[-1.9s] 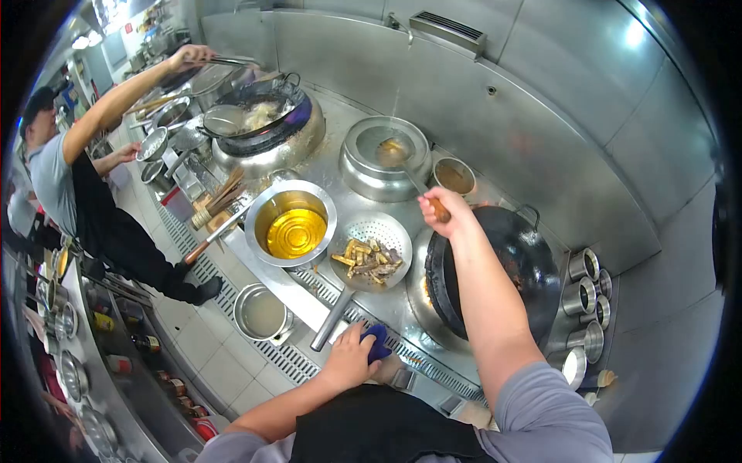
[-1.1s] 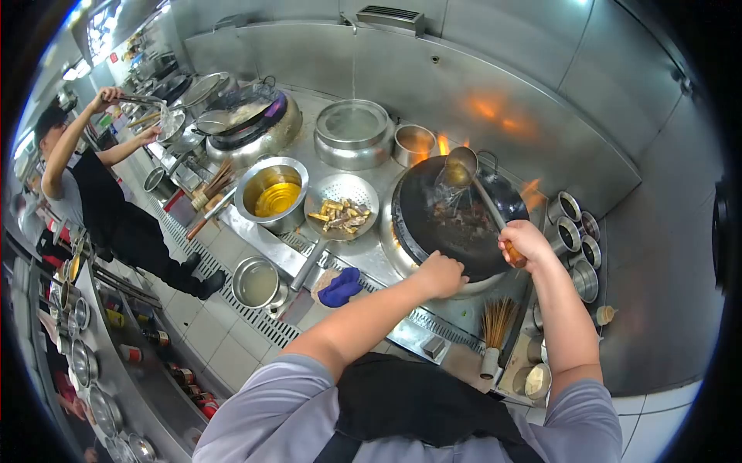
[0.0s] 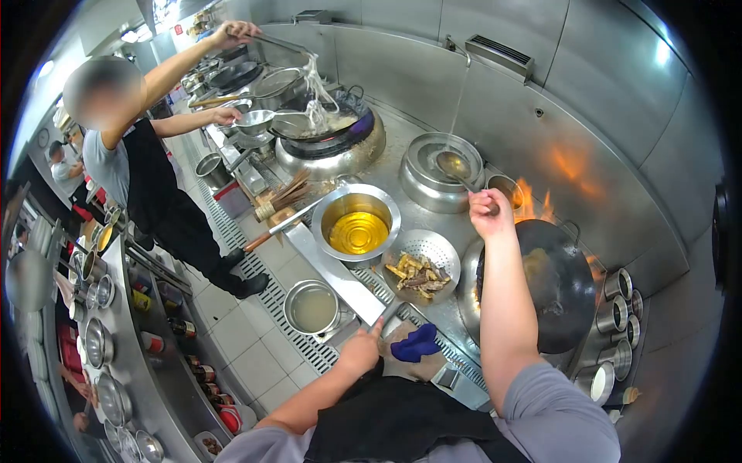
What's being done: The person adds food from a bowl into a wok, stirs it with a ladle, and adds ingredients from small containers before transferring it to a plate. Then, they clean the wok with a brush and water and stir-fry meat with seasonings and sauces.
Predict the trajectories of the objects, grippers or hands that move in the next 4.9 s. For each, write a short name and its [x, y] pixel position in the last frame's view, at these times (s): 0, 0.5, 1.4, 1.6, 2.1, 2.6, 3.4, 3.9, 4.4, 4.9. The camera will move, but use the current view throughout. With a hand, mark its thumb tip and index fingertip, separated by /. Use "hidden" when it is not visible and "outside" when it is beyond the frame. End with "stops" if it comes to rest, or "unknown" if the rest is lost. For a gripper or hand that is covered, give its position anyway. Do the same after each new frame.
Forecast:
steel ladle with wooden handle: [468, 185] [555, 279] [523, 320] [515, 308] [508, 330] [508, 324] [510, 322] [484, 299] [480, 299] [465, 280]
bamboo wok brush: [545, 396] [545, 396] [545, 396] [541, 401] [564, 299] [537, 289] [539, 300] [595, 262] [566, 312] [573, 279]
left hand: [372, 345]/[378, 318] [427, 348]/[428, 327] [495, 355]/[492, 333] [482, 338]/[474, 311] [477, 348]/[482, 334] [474, 357]/[474, 349] [476, 343]/[478, 325] [430, 324]/[423, 315] [420, 356]/[407, 355] [413, 351]/[403, 357]
right hand: [485, 190]/[476, 192] [574, 321]/[560, 313] [528, 387]/[528, 383] [530, 420]/[544, 407] [569, 342]/[575, 315] [552, 316]/[551, 290] [562, 304]/[561, 299] [597, 306]/[610, 283] [583, 334]/[591, 307] [579, 324]/[589, 298]

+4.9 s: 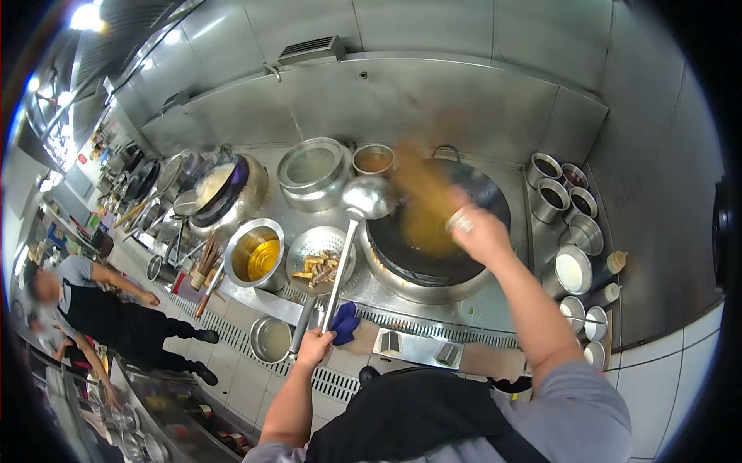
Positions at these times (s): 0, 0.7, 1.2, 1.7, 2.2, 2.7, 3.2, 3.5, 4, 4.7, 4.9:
steel ladle with wooden handle: [347, 252] [280, 235] [249, 264] stops
blue cloth: [343, 323] [343, 323] [343, 323] [343, 323] [347, 319] [338, 331] [376, 316] [413, 305] [423, 291] [386, 299] [394, 296]
black wok: [438, 220] [438, 220] [438, 220] [438, 220] [438, 220] [438, 220] [438, 220] [438, 220] [437, 221] [417, 226] [424, 224]
bamboo wok brush: [431, 194] [396, 244] [428, 194] [402, 204] [383, 207] [444, 244] [452, 195] [426, 250] [471, 175] [472, 301] [487, 312]
left hand: [333, 332]/[329, 341] [285, 306]/[282, 312] [260, 306]/[260, 312] [264, 301]/[266, 309] [338, 327]/[329, 312] [337, 322]/[333, 319] [366, 301]/[387, 296] [394, 278]/[420, 288] [422, 268]/[433, 279] [394, 288]/[391, 279] [401, 288]/[400, 276]
right hand: [462, 231]/[456, 201] [428, 255]/[424, 237] [443, 213]/[447, 214] [423, 221]/[426, 208] [416, 228]/[412, 216] [466, 244]/[468, 244] [464, 215]/[469, 216] [456, 258]/[458, 253] [492, 206]/[492, 183] [477, 349]/[483, 314] [483, 360]/[493, 328]

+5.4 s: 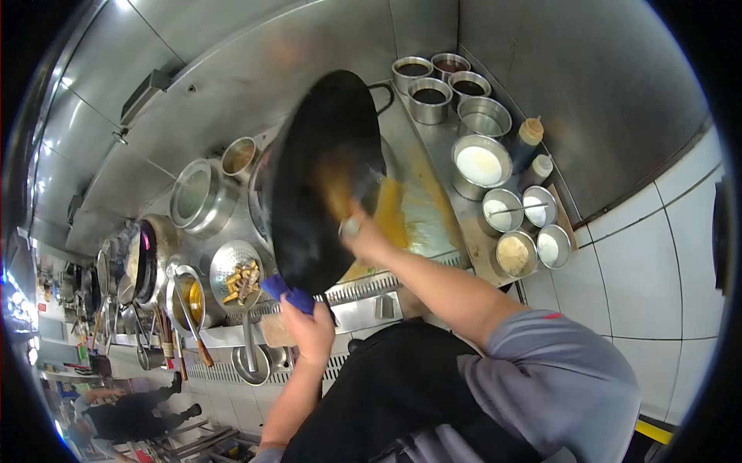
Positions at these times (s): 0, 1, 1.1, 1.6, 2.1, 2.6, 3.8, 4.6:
blue cloth: [290, 294] [309, 276] [301, 302] [284, 318] [287, 327] stops
bamboo wok brush: [341, 203] [428, 241] [429, 240] [418, 242] stops
left hand: [313, 300]/[296, 284] [294, 263]/[304, 269] [297, 292]/[292, 295] [296, 334]/[277, 330] [357, 462]/[354, 459] outside outside outside
right hand: [347, 239]/[360, 206] [433, 269]/[439, 235] [435, 277]/[439, 243] [334, 328]/[319, 316] [285, 400]/[281, 393] [275, 454]/[268, 446] outside outside

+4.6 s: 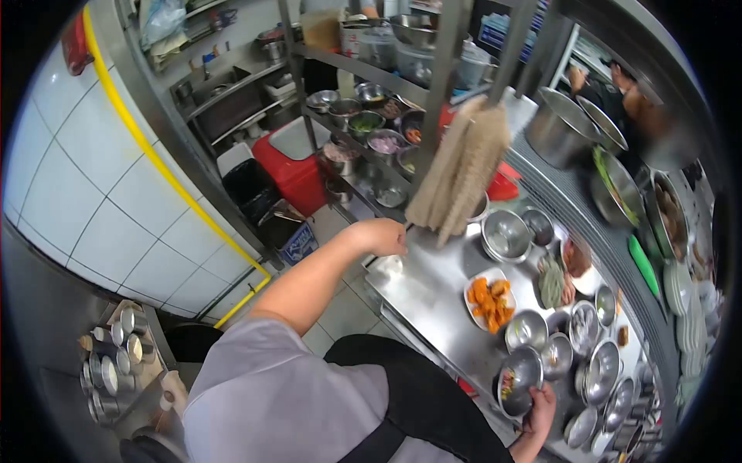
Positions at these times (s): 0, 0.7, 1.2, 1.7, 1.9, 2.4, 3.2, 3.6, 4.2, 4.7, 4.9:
small steel ingredient bowl: [519, 381] [373, 198] [338, 172] [325, 167] [329, 159] [353, 190] [309, 444] outside outside outside outside
left hand: [402, 255]/[396, 248] [336, 128]/[337, 125] [335, 129]/[342, 126] [350, 97]/[348, 106] [344, 84]/[348, 95] [415, 158]/[434, 119] [365, 389]/[368, 386] outside outside outside outside
right hand: [531, 391]/[531, 384] [398, 234]/[397, 234] [363, 213]/[361, 215] [350, 205]/[349, 208] [352, 194]/[352, 197] [367, 230]/[366, 233] [309, 444]/[315, 441] outside [247, 421]/[239, 414] outside outside

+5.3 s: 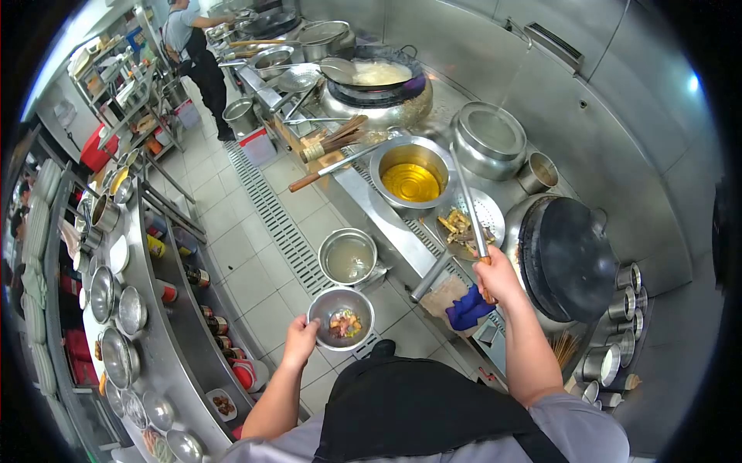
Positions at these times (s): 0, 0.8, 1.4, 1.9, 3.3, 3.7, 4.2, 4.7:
steel ladle with wooden handle: [467, 203] [540, 239] [591, 348] [599, 349] [436, 296] [361, 284] [369, 292] [389, 294]
small steel ingredient bowl: [341, 318] [404, 306] [566, 262] [562, 237] [303, 345] [316, 378] [311, 350] [320, 260]
left hand: [317, 320]/[319, 322] [378, 298]/[381, 301] [559, 264]/[558, 256] [554, 236]/[549, 231] [292, 362]/[294, 359] [306, 395]/[307, 393] [301, 365]/[303, 364] [307, 270]/[310, 270]
right hand: [475, 264]/[474, 260] [555, 301]/[547, 297] [562, 413]/[563, 413] [580, 417]/[581, 412] [472, 362]/[461, 352] [367, 315]/[370, 315] [379, 317]/[380, 318] [426, 336]/[411, 334]

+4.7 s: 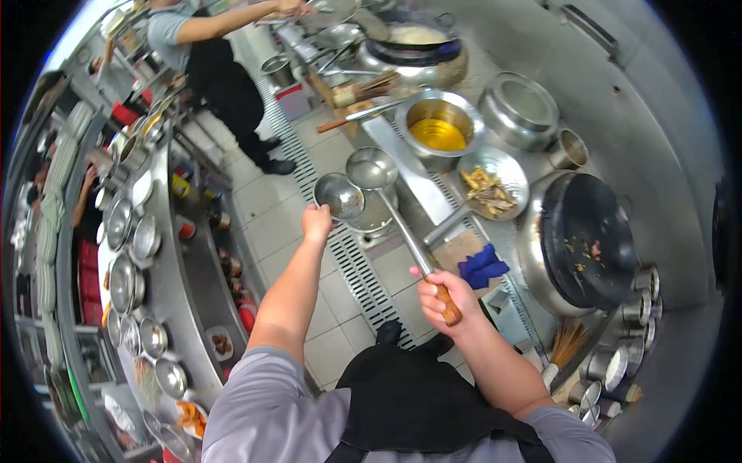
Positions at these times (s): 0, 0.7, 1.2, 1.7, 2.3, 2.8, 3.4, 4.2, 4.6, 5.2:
steel ladle with wooden handle: [400, 226] [603, 303] [616, 303] [610, 295] [622, 296] [610, 290] [610, 294] [607, 289] [606, 291] [609, 296]
small steel ingredient bowl: [339, 197] [481, 224] [185, 296] hidden hidden hidden hidden hidden hidden hidden
left hand: [324, 205]/[327, 206] [455, 230]/[457, 229] [191, 314]/[195, 311] [195, 309]/[205, 304] [329, 300]/[329, 304] [321, 325]/[317, 325] [327, 327]/[322, 327] [367, 316]/[360, 315] [387, 333]/[379, 330] [344, 330]/[339, 333]
right hand: [432, 274]/[417, 270] [586, 338]/[585, 340] [617, 325]/[609, 324] [616, 328]/[604, 318] [610, 317]/[608, 323] [589, 326]/[588, 329] [589, 322]/[588, 323] [586, 330]/[586, 332] [589, 337]/[587, 338] [591, 340]/[589, 341]

